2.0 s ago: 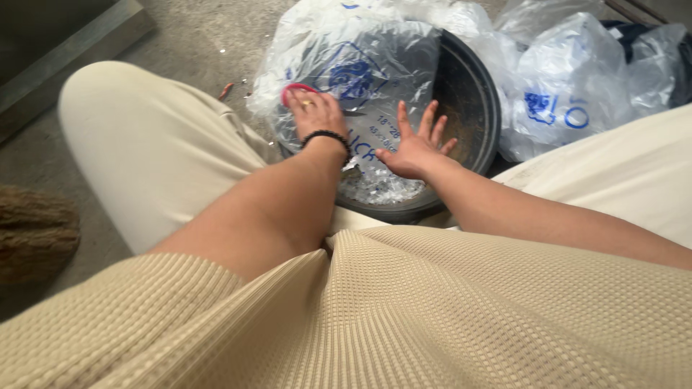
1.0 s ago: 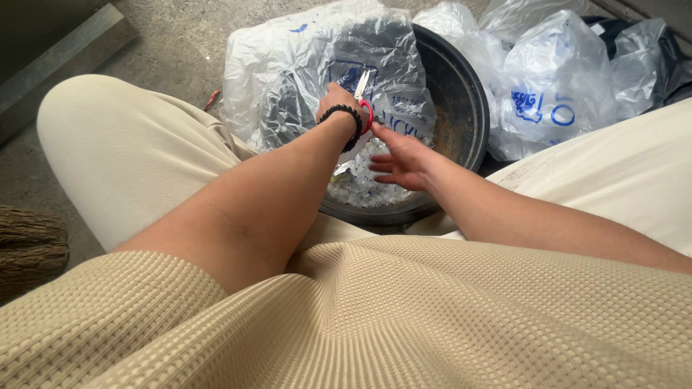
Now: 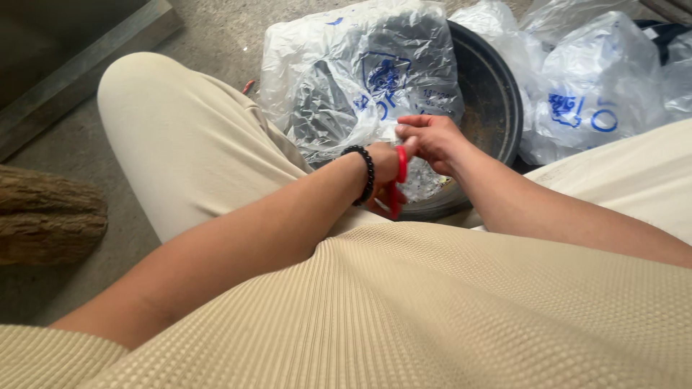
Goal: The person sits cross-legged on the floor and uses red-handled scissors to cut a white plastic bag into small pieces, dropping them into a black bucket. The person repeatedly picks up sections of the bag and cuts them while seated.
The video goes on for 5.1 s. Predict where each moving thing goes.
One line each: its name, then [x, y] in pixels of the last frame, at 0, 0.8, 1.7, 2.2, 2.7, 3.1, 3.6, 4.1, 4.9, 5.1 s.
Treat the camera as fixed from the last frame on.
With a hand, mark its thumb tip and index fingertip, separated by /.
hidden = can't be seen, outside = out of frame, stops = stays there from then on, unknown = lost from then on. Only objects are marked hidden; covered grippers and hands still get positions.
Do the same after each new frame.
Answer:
red-handled scissors: [399, 168] [383, 150] [380, 148] [370, 141] [328, 131] [334, 114] [339, 112] [337, 112] [347, 118] [341, 119]
white plastic bag with blue print: [362, 81] [358, 75] [351, 73] [354, 72] [360, 69] [366, 68] [366, 64] [370, 73] [376, 75] [376, 78]
left hand: [416, 139]/[402, 180] [401, 124]/[391, 155] [401, 114]/[386, 168] [394, 117]/[386, 156] [360, 127]/[338, 156] [359, 118]/[341, 137] [362, 120]/[347, 133] [370, 117]/[343, 137] [373, 139]/[345, 142] [373, 133]/[337, 140]
right hand: [399, 130]/[399, 123] [400, 140]/[400, 127] [409, 140]/[409, 130] [411, 145]/[407, 131] [418, 149]/[413, 136] [419, 153]/[413, 140] [420, 154]/[412, 142] [408, 162]/[404, 156] [413, 176]/[405, 166] [416, 181]/[406, 173]

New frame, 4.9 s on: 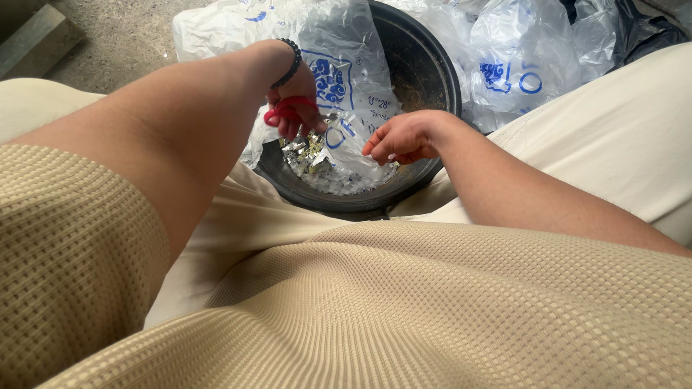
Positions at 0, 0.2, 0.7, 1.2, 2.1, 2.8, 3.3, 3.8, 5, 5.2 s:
red-handled scissors: [298, 112] [292, 115] [298, 97] [334, 114] [317, 121] [327, 132] [341, 96] [318, 93] [306, 82] [309, 84]
white plastic bag with blue print: [322, 63] [322, 66] [335, 66] [315, 27] [304, 42] [284, 45] [257, 69] stops
cut piece of plastic bag: hidden hidden hidden hidden hidden hidden [365, 117] [369, 129] [354, 95] [354, 100]
left hand: [329, 132]/[301, 138] [329, 126]/[291, 138] [330, 125]/[286, 124] [330, 145]/[312, 126] [340, 152]/[299, 137] [345, 149]/[322, 147] [361, 69]/[326, 100] [346, 96]/[332, 95] [329, 83]/[313, 76] [329, 89]/[309, 80]
right hand: [376, 165]/[367, 155] [379, 170]/[369, 162] [384, 176]/[374, 169] [376, 174]/[366, 166] [385, 176]/[371, 171] [380, 178]/[363, 176] [398, 130]/[382, 117] [362, 103]/[373, 110] [367, 87]/[388, 50] [363, 95]/[354, 64]

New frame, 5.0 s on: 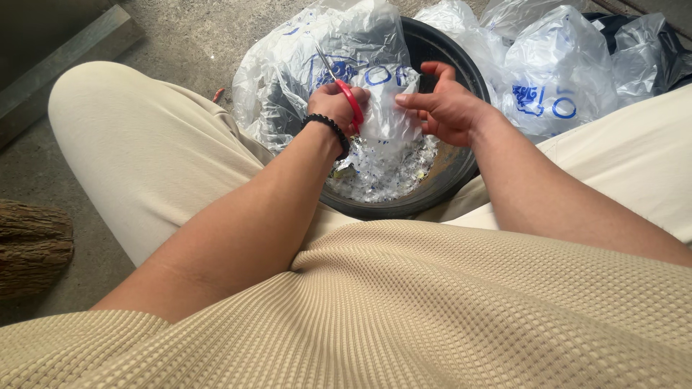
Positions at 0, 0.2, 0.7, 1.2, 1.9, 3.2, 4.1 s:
red-handled scissors: [344, 91] [346, 93] [344, 98] [342, 80] [354, 75] [362, 82] [359, 82]
cut piece of plastic bag: [387, 106] [387, 110] [385, 118] [386, 119] [386, 115] [388, 122] [390, 124]
left hand: [365, 93]/[350, 86] [365, 99]/[346, 90] [364, 112]/[341, 101] [371, 76]/[331, 74] [374, 96]/[365, 65] [383, 101]/[374, 80] [376, 104]/[365, 78]
right hand: [402, 99]/[424, 67] [397, 105]/[391, 77] [393, 116]/[387, 93] [403, 94]/[404, 97] [403, 100]/[400, 84] [391, 105]/[393, 103] [393, 92]/[386, 101]

